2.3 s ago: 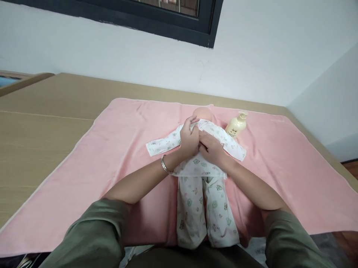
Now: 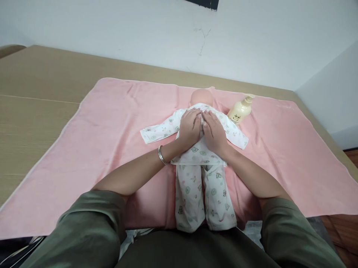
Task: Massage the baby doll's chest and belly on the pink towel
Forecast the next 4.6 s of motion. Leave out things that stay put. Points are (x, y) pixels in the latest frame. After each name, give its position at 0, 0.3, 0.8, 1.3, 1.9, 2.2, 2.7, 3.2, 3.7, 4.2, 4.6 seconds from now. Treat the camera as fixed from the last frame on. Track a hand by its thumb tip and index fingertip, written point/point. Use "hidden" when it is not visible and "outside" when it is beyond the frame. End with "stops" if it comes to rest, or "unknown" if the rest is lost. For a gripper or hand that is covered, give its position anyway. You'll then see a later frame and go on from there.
left hand: (198, 117)/(203, 112) (199, 118)/(196, 108) (202, 121)/(201, 112) (203, 120)/(198, 113) (199, 119)/(195, 109) (201, 119)/(195, 114) (200, 119)/(193, 112) (201, 119)/(195, 118) (201, 120)/(196, 117) (199, 119)/(196, 112) (199, 119)/(198, 112)
right hand: (204, 123)/(201, 113) (206, 121)/(208, 112) (207, 120)/(210, 112) (207, 120)/(209, 110) (206, 127)/(208, 118) (207, 126)/(207, 117) (206, 124)/(211, 120) (207, 120)/(212, 111) (206, 120)/(209, 116) (206, 118)/(204, 116) (204, 117)/(202, 111)

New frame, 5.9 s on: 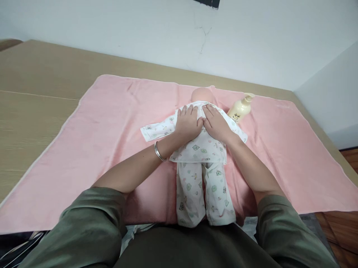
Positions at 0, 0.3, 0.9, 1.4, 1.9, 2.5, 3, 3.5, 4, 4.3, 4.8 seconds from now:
left hand: (198, 119)/(195, 107) (200, 117)/(198, 110) (199, 117)/(196, 109) (199, 117)/(196, 110) (199, 117)/(199, 114) (199, 118)/(196, 108) (199, 118)/(196, 109) (199, 117)/(197, 109) (199, 118)/(197, 108) (199, 118)/(199, 113) (199, 117)/(197, 110)
right hand: (204, 119)/(203, 107) (203, 119)/(202, 108) (204, 122)/(210, 111) (204, 121)/(210, 111) (206, 122)/(206, 120) (205, 119)/(208, 109) (205, 122)/(209, 114) (205, 120)/(209, 109) (205, 123)/(211, 113) (205, 121)/(210, 110) (205, 121)/(208, 112)

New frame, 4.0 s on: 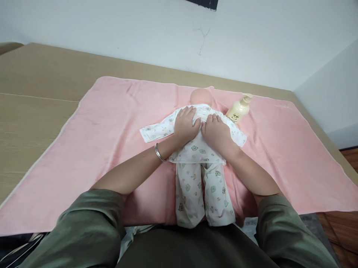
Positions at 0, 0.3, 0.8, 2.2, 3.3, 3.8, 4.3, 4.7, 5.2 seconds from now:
right hand: (203, 123)/(210, 114) (203, 121)/(208, 111) (203, 122)/(206, 112) (203, 121)/(206, 108) (203, 122)/(209, 113) (203, 122)/(208, 111) (203, 121)/(206, 108) stops

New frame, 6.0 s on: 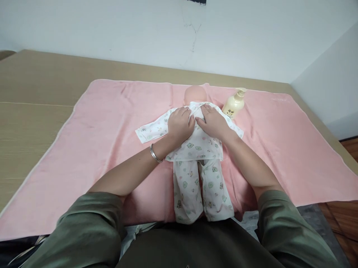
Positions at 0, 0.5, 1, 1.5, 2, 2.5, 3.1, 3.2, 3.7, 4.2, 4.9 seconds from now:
right hand: (197, 119)/(201, 107) (198, 117)/(203, 108) (198, 118)/(203, 113) (198, 117)/(203, 109) (197, 117)/(203, 116) (198, 117)/(203, 108) (198, 118)/(203, 108) (198, 117)/(203, 108) (198, 117)/(202, 107) stops

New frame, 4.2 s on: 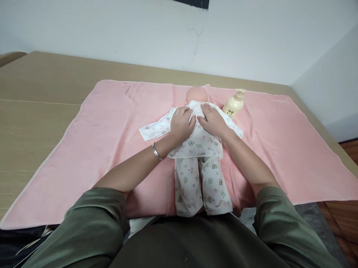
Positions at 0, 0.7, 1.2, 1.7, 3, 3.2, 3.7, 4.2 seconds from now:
right hand: (198, 118)/(200, 106) (198, 117)/(201, 107) (198, 119)/(200, 107) (198, 118)/(200, 106) (202, 115)/(199, 106) (204, 115)/(200, 105) (203, 116)/(197, 108) (217, 103)/(211, 90)

